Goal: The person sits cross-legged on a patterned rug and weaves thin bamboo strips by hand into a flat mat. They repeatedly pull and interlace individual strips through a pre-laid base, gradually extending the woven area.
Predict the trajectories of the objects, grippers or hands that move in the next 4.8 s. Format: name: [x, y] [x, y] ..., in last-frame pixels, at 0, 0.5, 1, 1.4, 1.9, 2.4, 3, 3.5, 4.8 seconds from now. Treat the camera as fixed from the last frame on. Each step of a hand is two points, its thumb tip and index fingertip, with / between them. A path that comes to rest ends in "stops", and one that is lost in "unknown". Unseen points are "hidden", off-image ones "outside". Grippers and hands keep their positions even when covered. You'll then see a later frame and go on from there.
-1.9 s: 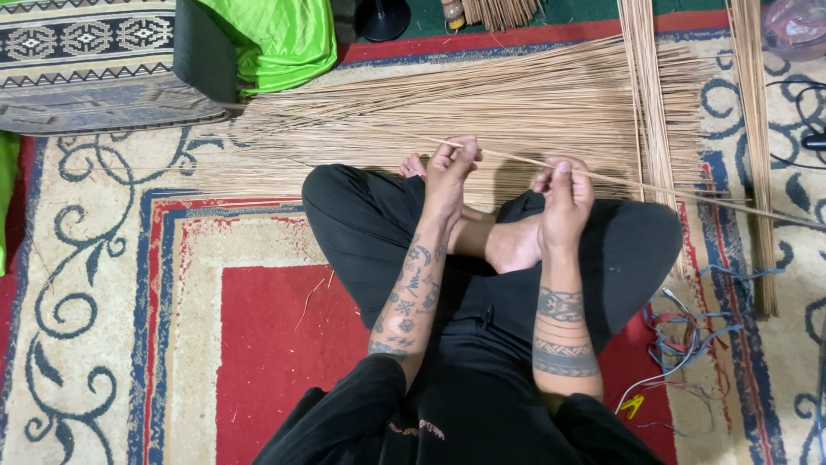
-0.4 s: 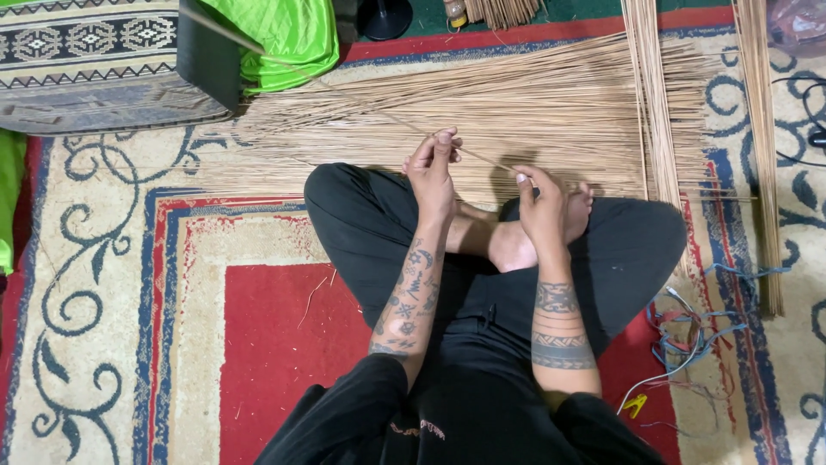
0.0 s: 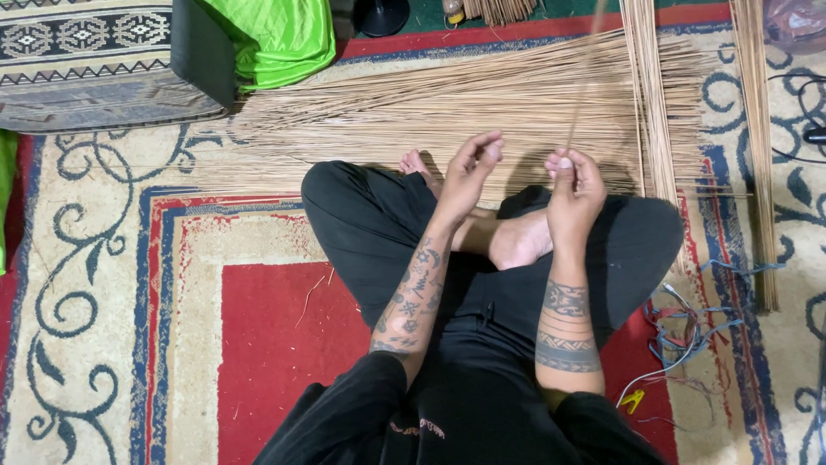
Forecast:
thin bamboo strip: [596, 26] [718, 136] [696, 192] [677, 194] [660, 179] [641, 188] [606, 177] [522, 158] [651, 173]
left hand: [495, 148]/[497, 129] [511, 178]/[517, 176] [470, 146]/[477, 136] [455, 140]/[462, 131] [437, 137]/[446, 137] [445, 137]/[449, 127] [424, 139]/[426, 135] [436, 138]/[440, 141] [421, 137]/[427, 143]
right hand: [568, 160]/[564, 152] [597, 161]/[603, 159] [555, 161]/[556, 155] [574, 161]/[561, 154] [588, 159]/[573, 153] [576, 160]/[559, 156] [579, 161]/[563, 158] [565, 162]/[550, 161] [603, 160]/[591, 157]

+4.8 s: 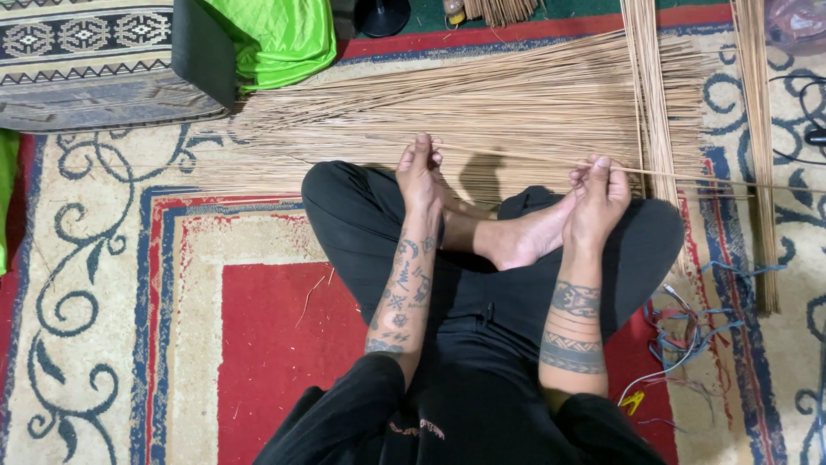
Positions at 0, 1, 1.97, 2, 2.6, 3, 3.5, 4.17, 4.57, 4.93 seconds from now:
thin bamboo strip: [652, 173] [690, 61] [341, 42] [345, 39] [413, 119] [512, 126] [651, 135] [653, 86] [645, 78] [639, 101]
left hand: [422, 136]/[428, 142] [522, 185]/[532, 179] [468, 139]/[480, 118] [463, 138]/[476, 118] [454, 139]/[449, 137] [430, 133]/[433, 118] [550, 224]/[557, 240] [480, 169]/[479, 163] [463, 162]/[465, 161] [454, 179]/[456, 168]
right hand: [604, 160]/[592, 157] [562, 157]/[558, 150] [505, 176]/[496, 175] [504, 177]/[495, 175] [498, 178]/[495, 169] [547, 169]/[538, 170] [609, 168]/[615, 157] [666, 193]/[665, 178] [663, 167]/[660, 152] [641, 175]/[656, 160]

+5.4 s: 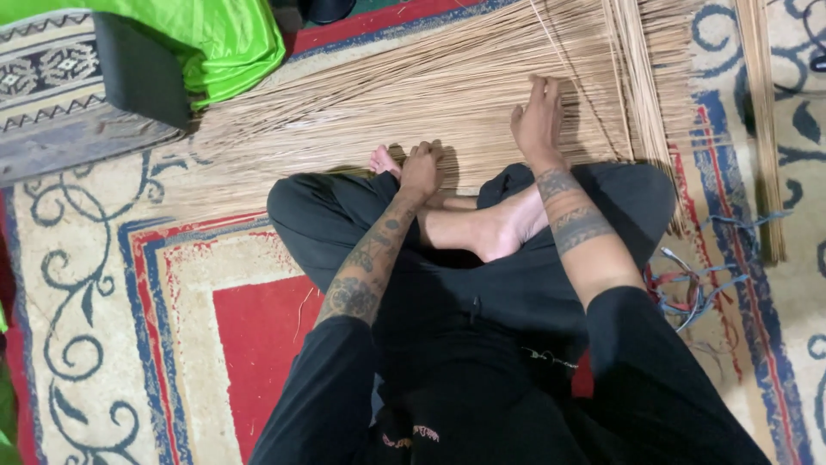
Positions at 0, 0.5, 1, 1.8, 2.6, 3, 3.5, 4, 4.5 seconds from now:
thin bamboo strip: hidden hidden hidden hidden hidden [422, 107] [403, 119] [358, 128] [229, 184]
left hand: [440, 167]/[443, 153] [444, 168]/[443, 158] [447, 165]/[444, 155] [428, 153]/[432, 144] [428, 135]/[427, 121] [412, 112]/[404, 111] [375, 112]/[372, 114] [357, 126]/[366, 129] [207, 183]/[210, 176]
right hand: [522, 106]/[532, 75] [595, 98]/[587, 103] unknown

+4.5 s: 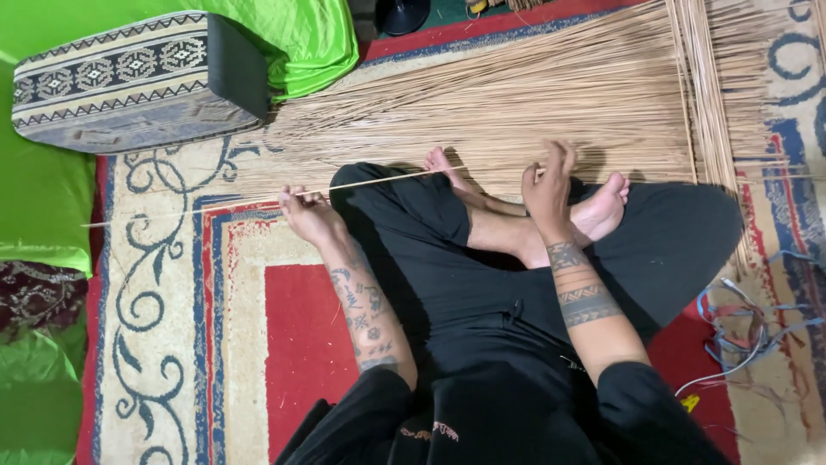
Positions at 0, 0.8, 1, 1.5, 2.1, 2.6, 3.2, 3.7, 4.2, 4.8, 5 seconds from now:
thin bamboo strip: [303, 194] [668, 145] [556, 139] [513, 125] [544, 134] [589, 136] [590, 133] [588, 182] [569, 147] [565, 139] [517, 130]
left hand: [285, 192]/[289, 185] [538, 122]/[541, 124] [474, 115]/[478, 114] [507, 116]/[505, 119] [416, 121]/[414, 108] [454, 117]/[453, 99] [384, 127]/[388, 119] [395, 123]/[414, 110] [449, 116]/[462, 100] [421, 117]/[428, 112] [518, 125]/[531, 112]
right hand: [536, 166]/[547, 144] [614, 126]/[602, 113] [702, 145]/[681, 144] [595, 140]/[583, 135] [655, 137]/[640, 133] [655, 143]/[643, 138] [672, 143]/[655, 139] [664, 142]/[640, 138] [589, 143]/[585, 141] [634, 139]/[631, 137] [579, 142]/[575, 139]

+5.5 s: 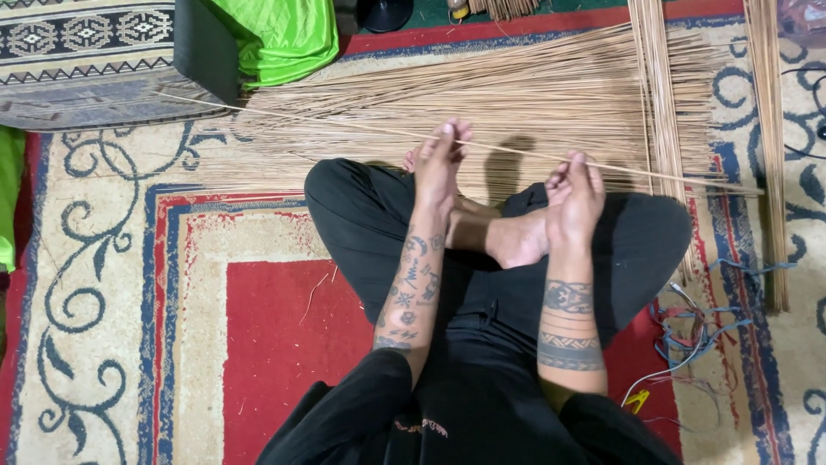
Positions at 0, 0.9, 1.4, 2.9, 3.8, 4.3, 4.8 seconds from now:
thin bamboo strip: [458, 142] [395, 120] [442, 142] [358, 106] [526, 151] [623, 176] [629, 171]
left hand: [449, 129]/[456, 125] [489, 136]/[503, 129] [428, 129]/[433, 131] [491, 146]/[493, 135] [438, 127]/[438, 121] [497, 156]/[501, 149] [402, 134]/[407, 131]
right hand: [580, 155]/[571, 155] [555, 157]/[542, 154] [601, 161]/[580, 159] [560, 163]/[548, 157] [533, 164]/[532, 159] [557, 161]/[564, 156] [584, 158]/[576, 152]

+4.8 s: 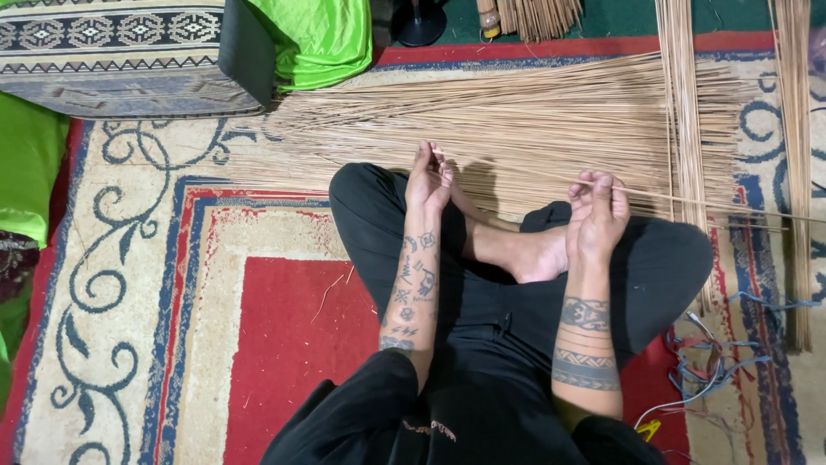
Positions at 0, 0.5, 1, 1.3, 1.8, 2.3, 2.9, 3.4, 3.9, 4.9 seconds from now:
thin bamboo strip: [652, 195] [589, 200] [578, 173] [581, 172] [558, 175] [620, 194] [680, 202] [599, 107] [672, 131] hidden
left hand: [427, 144]/[432, 142] [484, 146]/[491, 143] [477, 142]/[478, 136] [462, 140]/[471, 135] [481, 147]/[484, 151] [451, 144]/[451, 148] [495, 169]/[495, 171] [596, 170]/[609, 165] [586, 166]/[592, 159] [479, 204]/[484, 193]
right hand: [607, 178]/[599, 172] [561, 180]/[551, 172] [611, 181]/[600, 173] [619, 183]/[608, 175] [612, 184]/[595, 179] [629, 187]/[609, 183] [704, 185]/[703, 159] [562, 213]/[552, 207] [639, 218]/[652, 198] [598, 189]/[604, 176]

